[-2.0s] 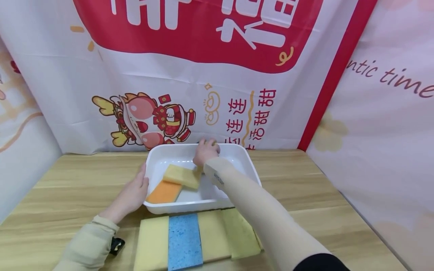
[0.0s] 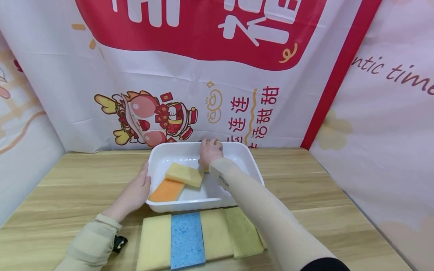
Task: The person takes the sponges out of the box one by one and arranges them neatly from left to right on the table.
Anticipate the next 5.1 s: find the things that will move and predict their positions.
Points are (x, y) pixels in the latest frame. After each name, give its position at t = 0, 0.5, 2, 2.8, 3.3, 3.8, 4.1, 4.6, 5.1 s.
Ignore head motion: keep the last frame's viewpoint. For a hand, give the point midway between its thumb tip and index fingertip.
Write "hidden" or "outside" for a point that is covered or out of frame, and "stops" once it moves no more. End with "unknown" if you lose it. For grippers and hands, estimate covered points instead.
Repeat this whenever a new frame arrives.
yellow sponge: (205, 166) (208, 165) (218, 158) (222, 161) (224, 165) (226, 169) (228, 170) (231, 171) (234, 173)
right hand: (200, 149) (201, 151) (208, 153) (212, 156) (213, 161) (214, 165) (216, 165) (221, 165) (223, 167)

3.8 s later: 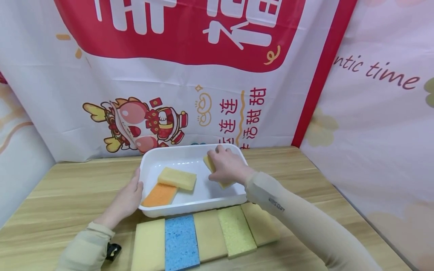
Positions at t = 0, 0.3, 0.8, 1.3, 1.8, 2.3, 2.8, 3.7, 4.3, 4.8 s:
yellow sponge: (216, 170) (218, 171) (222, 172) (224, 174) (226, 177) (228, 183) (232, 187) (237, 192) (243, 197) (252, 200)
right hand: (205, 167) (207, 167) (211, 167) (214, 168) (215, 169) (218, 174) (223, 179) (226, 185) (234, 190) (242, 192)

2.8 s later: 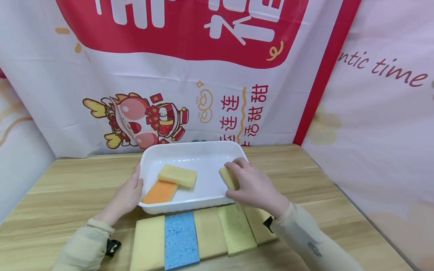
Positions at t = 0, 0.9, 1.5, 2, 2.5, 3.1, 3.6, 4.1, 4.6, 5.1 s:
yellow sponge: (233, 185) (237, 190) (243, 195) (252, 199) (264, 204) (277, 210) (282, 209) (282, 206) (281, 208) (282, 212)
right hand: (224, 177) (227, 183) (234, 189) (243, 191) (254, 195) (267, 198) (273, 196) (276, 193) (272, 196) (271, 200)

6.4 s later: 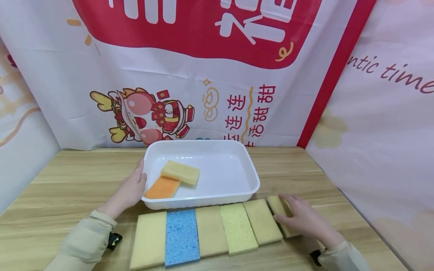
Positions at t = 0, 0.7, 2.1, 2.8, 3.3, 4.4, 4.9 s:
yellow sponge: (284, 216) (283, 217) (283, 218) (283, 228) stops
right hand: (273, 204) (272, 205) (273, 204) (262, 191) (240, 182) (189, 170) (172, 169)

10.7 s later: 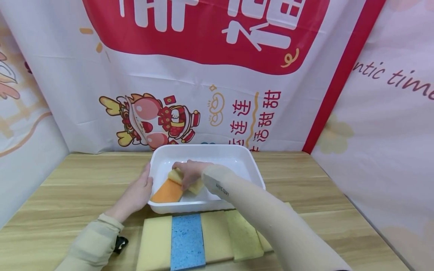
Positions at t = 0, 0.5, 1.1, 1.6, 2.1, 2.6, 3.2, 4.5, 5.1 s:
yellow sponge: (185, 181) (186, 181) (189, 181) (194, 178) (205, 178) (210, 178) (214, 179) (220, 181) (226, 183)
right hand: (173, 179) (173, 180) (176, 179) (182, 177) (194, 176) (200, 176) (203, 177) (208, 177) (215, 179)

